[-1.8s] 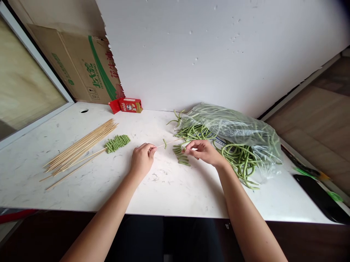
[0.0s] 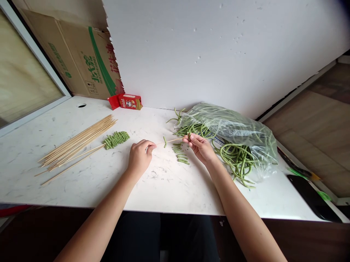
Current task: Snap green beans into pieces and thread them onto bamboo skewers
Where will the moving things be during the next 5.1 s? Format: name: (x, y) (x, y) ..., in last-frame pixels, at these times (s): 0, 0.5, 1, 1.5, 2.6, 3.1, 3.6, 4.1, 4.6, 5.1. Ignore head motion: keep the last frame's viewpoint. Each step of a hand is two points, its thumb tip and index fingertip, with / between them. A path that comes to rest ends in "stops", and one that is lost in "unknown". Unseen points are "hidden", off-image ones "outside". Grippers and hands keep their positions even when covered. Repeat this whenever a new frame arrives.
left hand: (154, 146)/(155, 148) (152, 147)/(154, 150) (151, 147)/(153, 151) (150, 148)/(153, 151) (149, 149)/(153, 150) stops

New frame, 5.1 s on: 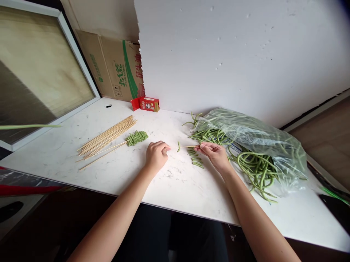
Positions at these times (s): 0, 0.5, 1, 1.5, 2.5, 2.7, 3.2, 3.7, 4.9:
bamboo skewer with bean pieces: (176, 147) (175, 147) (174, 147) (175, 147) (180, 147) (181, 147) (183, 149) (183, 149) (175, 143)
short green bean piece: (200, 145) (198, 145) (198, 145) (198, 146) (195, 145) (195, 144) (191, 147) (191, 147) (182, 140)
left hand: (163, 149)/(169, 151) (162, 149)/(168, 151) (162, 149)/(167, 151) (163, 149)/(168, 151) (171, 148)/(175, 151) (169, 150)/(177, 151) (170, 151)/(178, 152) (170, 152)/(178, 153) (168, 145)/(171, 148)
right hand: (202, 145)/(200, 144) (201, 146)/(200, 144) (200, 147)/(199, 144) (199, 148)/(197, 145) (195, 145)/(196, 149) (196, 144)/(196, 149) (192, 145)/(190, 150) (191, 146)/(189, 149) (199, 169)/(201, 167)

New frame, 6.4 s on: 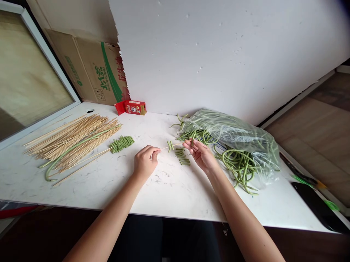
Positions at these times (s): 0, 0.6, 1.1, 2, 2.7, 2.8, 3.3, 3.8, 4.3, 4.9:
right hand: (194, 140)/(190, 140) (194, 140)/(191, 141) (193, 142)/(190, 144) (192, 144)/(189, 146) (192, 145)/(189, 147) (192, 145)/(189, 147) (193, 146)/(189, 146) stops

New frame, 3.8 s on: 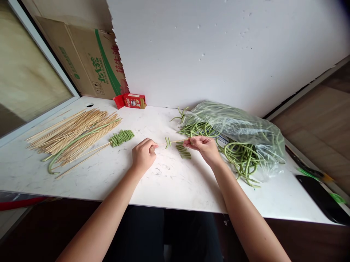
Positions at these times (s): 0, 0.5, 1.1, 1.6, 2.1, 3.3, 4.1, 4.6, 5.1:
short green bean piece: (190, 140) (189, 140) (191, 140) (191, 140) (190, 140) (189, 141) (183, 139) stops
right hand: (192, 138)/(189, 141) (192, 138)/(189, 142) (193, 140)/(190, 141) (193, 140)/(190, 142) (192, 138)/(189, 143) (191, 142)/(188, 142) (188, 138)/(182, 140) (184, 140)/(185, 142) (183, 140)/(183, 143)

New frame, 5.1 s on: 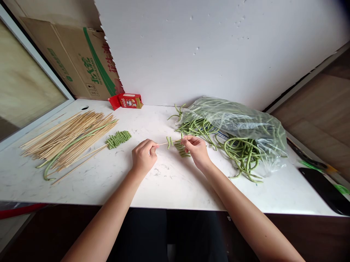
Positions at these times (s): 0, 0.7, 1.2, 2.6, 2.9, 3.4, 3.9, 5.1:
short green bean piece: (182, 138) (176, 142) (171, 135) stops
right hand: (181, 139)/(182, 141) (177, 142)/(178, 144) (184, 143)/(182, 145) (195, 131)/(192, 132) stops

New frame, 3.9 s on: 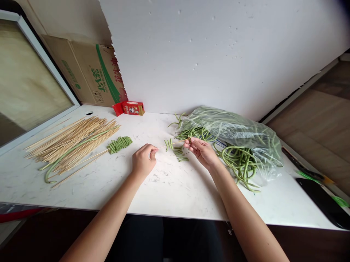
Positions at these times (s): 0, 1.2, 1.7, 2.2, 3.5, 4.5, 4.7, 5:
short green bean piece: (190, 140) (190, 140) (190, 141) (189, 141) (188, 143) (187, 144) (186, 144) (176, 150)
right hand: (192, 139)/(189, 140) (192, 139)/(189, 140) (191, 140)/(190, 142) (190, 141)/(189, 142) (189, 142)/(187, 143) (188, 143)/(186, 144) (188, 142)/(185, 144) (183, 146)/(182, 147)

